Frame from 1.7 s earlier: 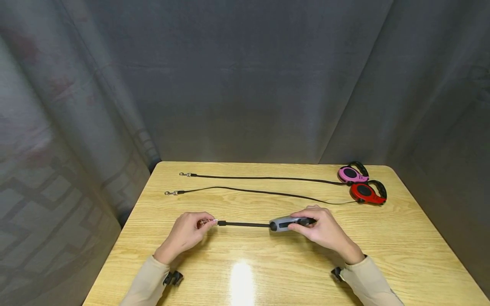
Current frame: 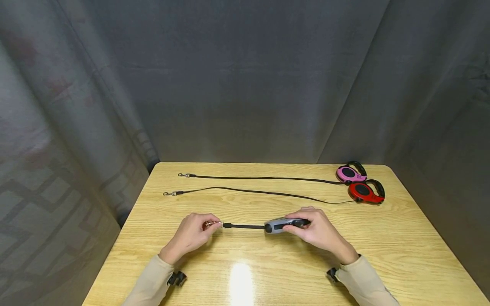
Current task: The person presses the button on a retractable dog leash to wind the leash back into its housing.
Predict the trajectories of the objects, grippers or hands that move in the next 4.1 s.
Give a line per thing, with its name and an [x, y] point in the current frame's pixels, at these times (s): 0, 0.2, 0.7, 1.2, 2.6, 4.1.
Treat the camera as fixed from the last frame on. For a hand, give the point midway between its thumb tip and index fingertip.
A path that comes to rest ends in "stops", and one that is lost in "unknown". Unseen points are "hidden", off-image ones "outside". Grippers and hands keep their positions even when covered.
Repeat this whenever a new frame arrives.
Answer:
gray retractable dog leash: [280, 225] [279, 225] [278, 225] [276, 225] [271, 224] [264, 226]
left hand: [224, 228] [224, 228] [227, 228] [228, 229] [233, 231] [239, 233]
right hand: [287, 227] [287, 226] [285, 226] [284, 227] [278, 227] [269, 229]

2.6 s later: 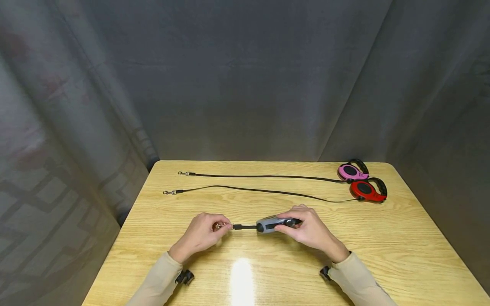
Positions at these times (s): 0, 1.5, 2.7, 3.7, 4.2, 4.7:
gray retractable dog leash: [272, 224] [264, 226] [264, 224] [260, 221] [253, 214] [242, 217]
left hand: [234, 230] [240, 233] [242, 230] [252, 223] [245, 218] [236, 222]
right hand: [279, 226] [270, 229] [269, 228] [265, 230] [275, 210] [260, 218]

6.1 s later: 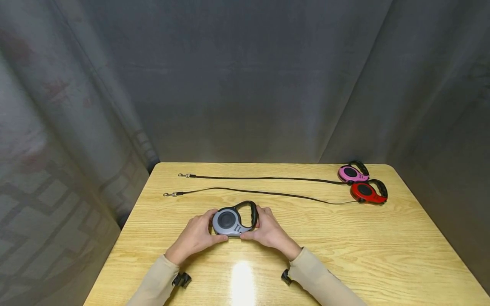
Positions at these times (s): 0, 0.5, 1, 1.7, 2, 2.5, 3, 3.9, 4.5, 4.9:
left hand: [225, 226] [223, 225] [222, 219] [217, 217] [215, 217] [214, 216] [208, 217] [201, 216] [195, 213] [194, 213]
right hand: [248, 224] [251, 222] [263, 216] [288, 213] [298, 212] [310, 211] [318, 211] [333, 210] [340, 209] [347, 206]

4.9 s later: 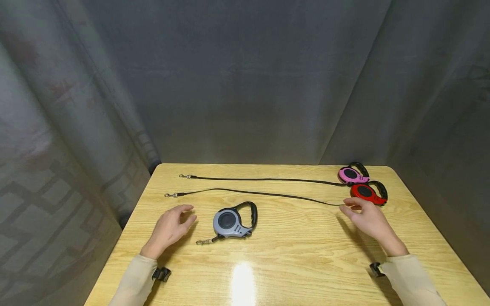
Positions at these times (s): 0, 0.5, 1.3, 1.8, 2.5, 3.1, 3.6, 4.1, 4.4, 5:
left hand: [195, 213] [194, 212] [188, 209] [186, 206] [179, 197] [176, 196] [175, 198] [174, 203] [174, 205] [173, 210]
right hand: [347, 206] [357, 203] [370, 202] [376, 199] [383, 197] [385, 199] [384, 203] [383, 207] [385, 207] [376, 209]

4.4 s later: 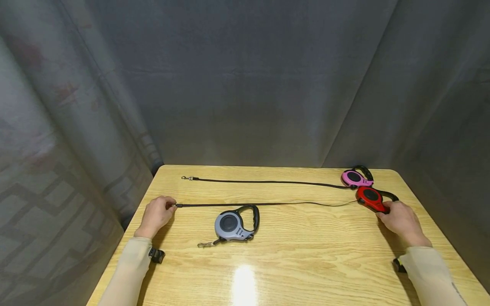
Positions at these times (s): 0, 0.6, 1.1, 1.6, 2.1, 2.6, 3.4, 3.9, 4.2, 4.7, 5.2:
right hand: [389, 211] [380, 213] [381, 206] [383, 205] [384, 206] [387, 207] [388, 207] [388, 207] [390, 207] [387, 207] [385, 207]

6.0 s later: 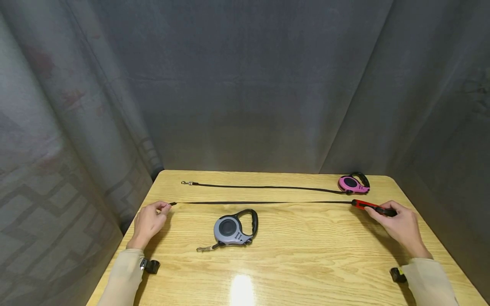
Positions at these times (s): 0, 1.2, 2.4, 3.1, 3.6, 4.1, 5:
red retractable dog leash: [370, 207] [367, 208] [362, 208] [358, 207] [357, 208] stops
right hand: [380, 213] [377, 214] [372, 213] [368, 213] [367, 213] stops

